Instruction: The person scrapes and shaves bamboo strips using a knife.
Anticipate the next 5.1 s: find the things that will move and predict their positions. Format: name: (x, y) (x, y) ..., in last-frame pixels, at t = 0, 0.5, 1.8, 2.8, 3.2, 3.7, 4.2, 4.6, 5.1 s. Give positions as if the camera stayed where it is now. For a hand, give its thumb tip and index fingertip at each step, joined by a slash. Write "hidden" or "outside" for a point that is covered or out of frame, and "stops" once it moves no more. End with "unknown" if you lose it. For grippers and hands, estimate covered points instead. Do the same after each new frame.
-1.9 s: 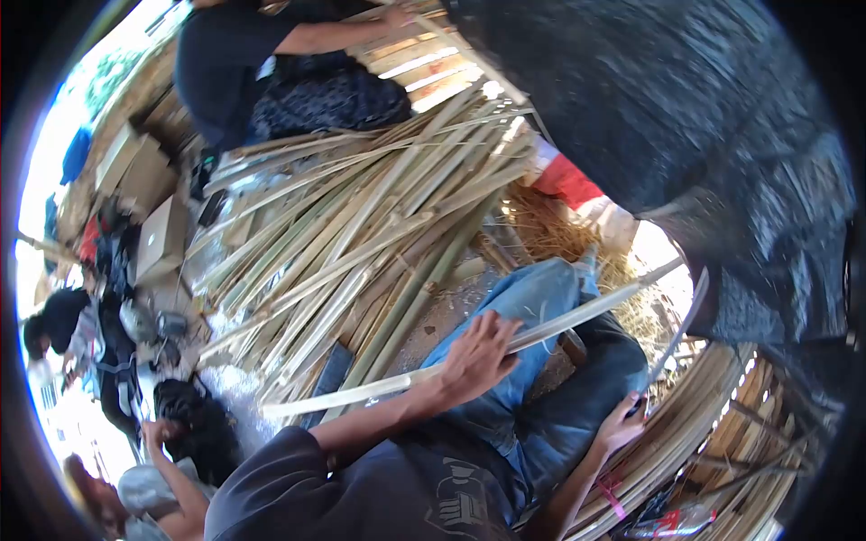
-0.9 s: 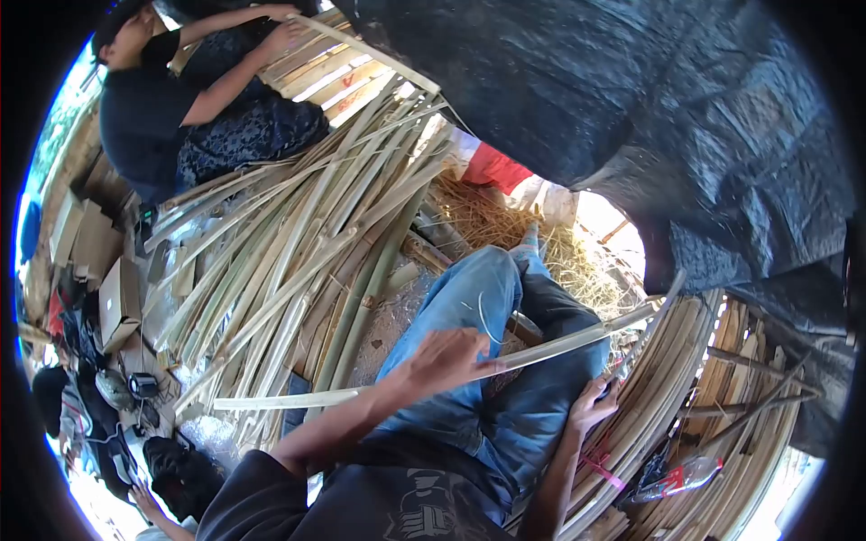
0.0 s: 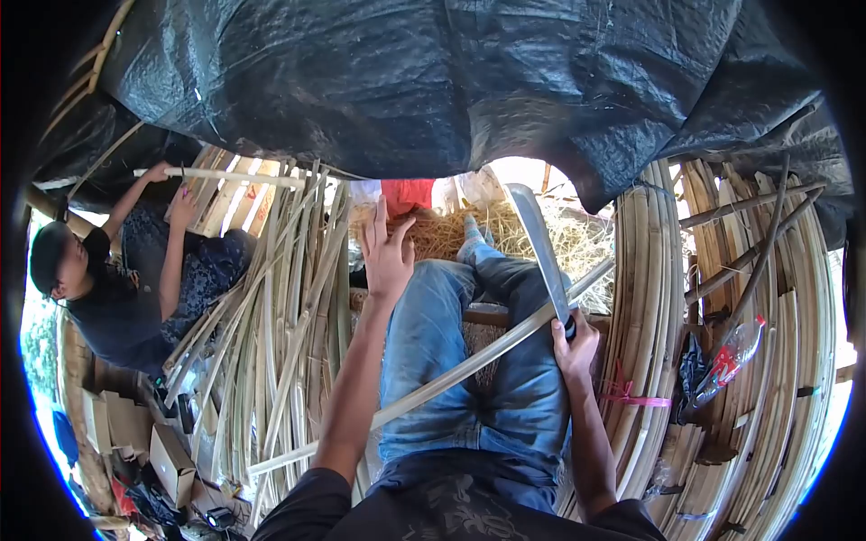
long pale bamboo strip: (460, 372) (460, 372) (485, 343) (432, 321) (436, 325) (441, 330) (436, 339) (438, 340) (435, 330)
machete with dark handle: (545, 257) (545, 257) (507, 265) (419, 309) (404, 345) (428, 303) (502, 211) (433, 303) (418, 339)
left hand: (415, 238)/(412, 217) (421, 299)/(416, 275) (477, 360)/(482, 360) (416, 360)/(417, 390) unknown
right hand: (552, 321)/(565, 313) (552, 317)/(567, 318) (534, 324)/(555, 315) (482, 331)/(518, 314) (461, 355)/(495, 328) (482, 329)/(515, 308) (538, 254)/(559, 252) (482, 340)/(512, 324) (476, 349)/(508, 327)

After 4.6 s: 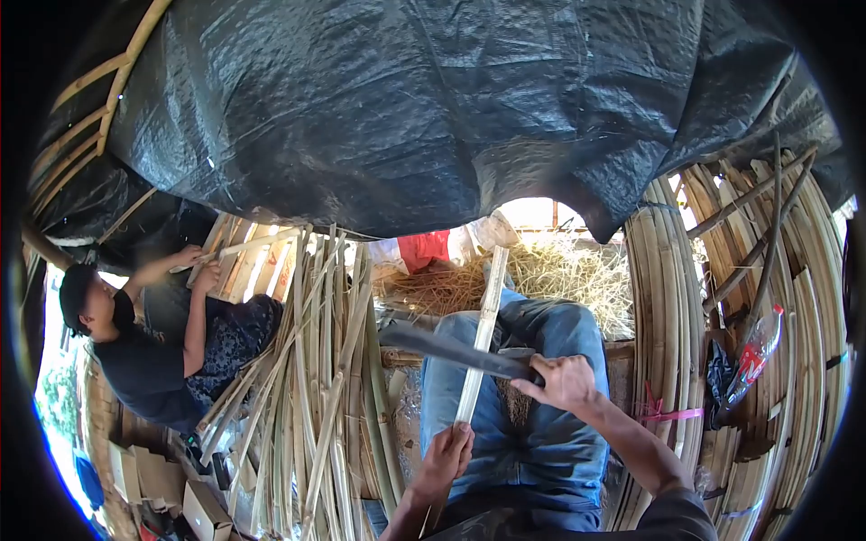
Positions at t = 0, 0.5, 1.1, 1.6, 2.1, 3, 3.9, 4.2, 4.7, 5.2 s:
long pale bamboo strip: (471, 388) (467, 379) (465, 383) (468, 384) (463, 391) (474, 384) (463, 397) (461, 397) (450, 382) (465, 382)
machete with dark handle: (463, 354) (452, 390) (467, 318) (465, 358) (470, 321) (461, 339) (496, 280) (492, 285) (516, 269) (448, 315)
left hand: (464, 425)/(469, 445) (459, 428)/(462, 453) (455, 429)/(456, 454) (456, 436)/(456, 461) (448, 446)/(446, 471) (461, 439)/(461, 463) (448, 451)/(448, 474) (448, 452)/(447, 475) (441, 440)/(443, 463) (443, 447)/(450, 470)
right hand: (513, 383)/(540, 364) (508, 393)/(536, 368) (517, 358)/(544, 342) (524, 377)/(549, 352) (529, 352)/(551, 333) (517, 371)/(547, 352) (540, 323)/(561, 314) (538, 329)/(559, 320) (547, 314)/(564, 317) (510, 363)/(522, 347)

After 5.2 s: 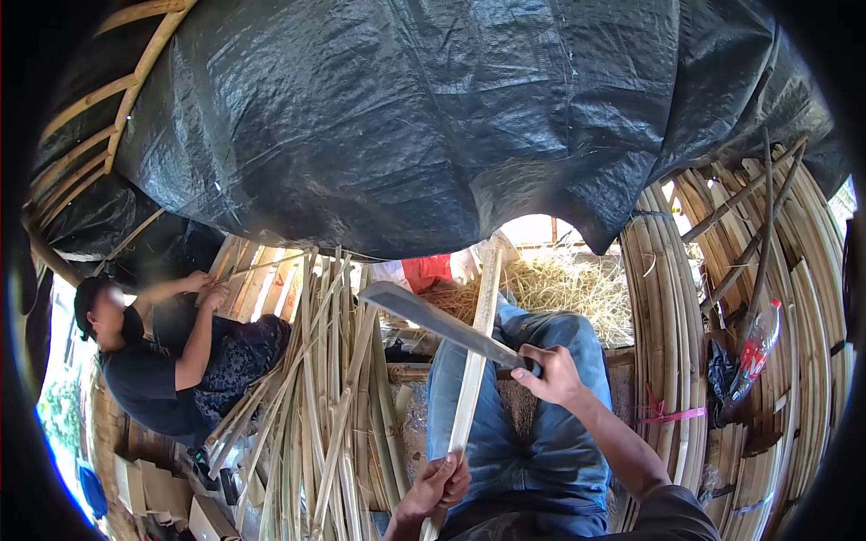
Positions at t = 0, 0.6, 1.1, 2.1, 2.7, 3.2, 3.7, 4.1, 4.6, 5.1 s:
long pale bamboo strip: (468, 392) (480, 411) (469, 391) (480, 397) (488, 399) (443, 396) (433, 394) (443, 420) (443, 444) (443, 450)
machete with dark handle: (449, 329) (447, 382) (578, 261) (528, 238) (563, 227) (538, 245) (437, 295) (437, 331) (429, 367) (451, 324)
left hand: (448, 454)/(455, 477) (454, 476)/(452, 503) (455, 452)/(469, 474) (459, 467)/(466, 492) (462, 472)/(464, 498) (423, 437)/(458, 454) (415, 436)/(442, 454) (433, 452)/(436, 464) (436, 477)/(436, 489) (433, 502)/(437, 515)
right hand: (510, 372)/(521, 357) (518, 386)/(536, 356) (584, 318)/(577, 337) (510, 321)/(508, 320) (520, 329)/(520, 326) (528, 327)/(510, 332) (491, 351)/(509, 343) (474, 368)/(494, 360) (468, 390)/(492, 380) (481, 354)/(503, 349)

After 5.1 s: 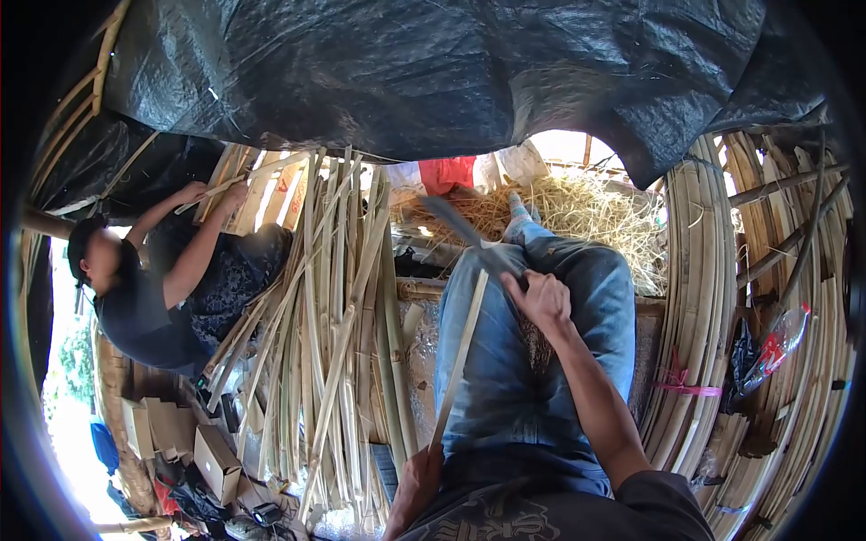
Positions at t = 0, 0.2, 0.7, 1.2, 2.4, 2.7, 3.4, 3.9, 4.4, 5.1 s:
long pale bamboo strip: (453, 385) (448, 381) (453, 357) (448, 368) (453, 374) (448, 371) (446, 377) (430, 382) (457, 375) (446, 392)
machete with dark handle: (474, 239) (499, 204) (442, 287) (451, 279) (448, 279) (449, 280) (440, 298) (480, 240) (439, 298) (443, 290)
left hand: (437, 446)/(440, 457) (431, 446)/(434, 457) (439, 412)/(431, 415) (435, 423)/(427, 427) (439, 412)/(453, 436) (447, 412)/(432, 411) (435, 428)/(430, 436) (418, 435)/(426, 447) (450, 407)/(443, 421) (433, 437)/(427, 456)
right hand: (504, 278)/(528, 274) (524, 250)/(537, 273) (484, 320)/(509, 311) (491, 312)/(518, 308) (494, 317)/(510, 313) (492, 319)/(509, 311) (489, 326)/(516, 318) (516, 289)/(523, 308) (486, 331)/(512, 324) (491, 322)/(515, 317)

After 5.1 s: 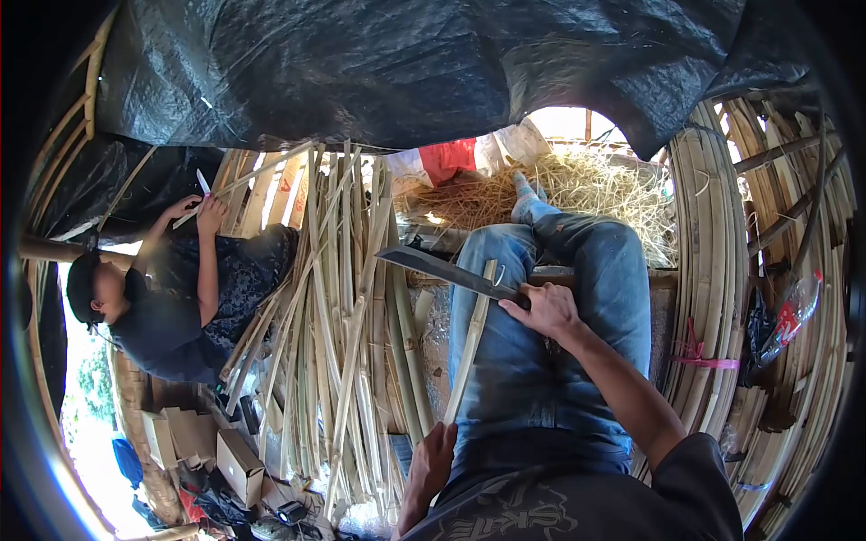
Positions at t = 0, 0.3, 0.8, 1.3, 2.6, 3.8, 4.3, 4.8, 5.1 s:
long pale bamboo strip: (461, 377) (461, 386) (464, 349) (463, 361) (460, 366) (463, 353) (457, 375) (457, 386) (465, 359)
machete with dark handle: (452, 275) (489, 214) (448, 273) (449, 279) (453, 272) (455, 269) (450, 283) (494, 219) (473, 239)
left hand: (451, 424)/(445, 443) (441, 446)/(444, 465) (461, 406)/(458, 394) (449, 408)/(452, 429) (453, 411)/(446, 430) (456, 408)/(451, 421) (447, 419)/(451, 447) (439, 446)/(442, 468) (461, 399)/(453, 415)
right hand: (502, 304)/(526, 296) (516, 264)/(533, 265) (496, 308)/(514, 304) (499, 311)/(524, 300) (500, 303)/(525, 294) (502, 306)/(523, 300) (498, 310)/(524, 301) (518, 266)/(534, 272) (514, 281)/(527, 296)

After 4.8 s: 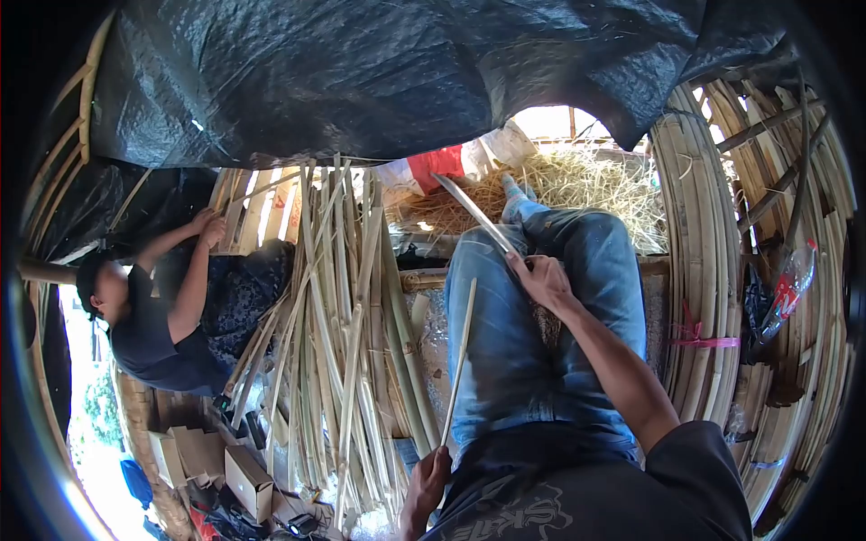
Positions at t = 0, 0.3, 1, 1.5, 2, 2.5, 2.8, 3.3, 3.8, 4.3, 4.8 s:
long pale bamboo strip: (456, 385) (462, 358) (460, 363) (450, 382) (456, 356) (467, 391) (450, 370) (455, 346) (458, 351) (456, 359) (454, 372)
machete with dark handle: (482, 219) (462, 240) (447, 275) (462, 247) (447, 275) (469, 238) (472, 230) (448, 259) (446, 270) (455, 251) (487, 199)
left hand: (442, 446)/(447, 468) (461, 398)/(455, 414) (462, 412)/(455, 424) (447, 441)/(441, 461) (454, 391)/(457, 419) (451, 449)/(456, 470) (450, 422)/(451, 436) (455, 392)/(449, 385) (457, 388)/(452, 392) (449, 410)/(445, 417) (445, 428)/(444, 432)
right hand: (508, 263)/(525, 269) (505, 278)/(519, 292) (492, 303)/(521, 296) (498, 281)/(520, 283) (493, 302)/(516, 298) (500, 275)/(520, 275) (508, 273)/(519, 283) (496, 293)/(513, 287) (494, 299)/(517, 295) (496, 283)/(520, 276) (518, 241)/(529, 263)

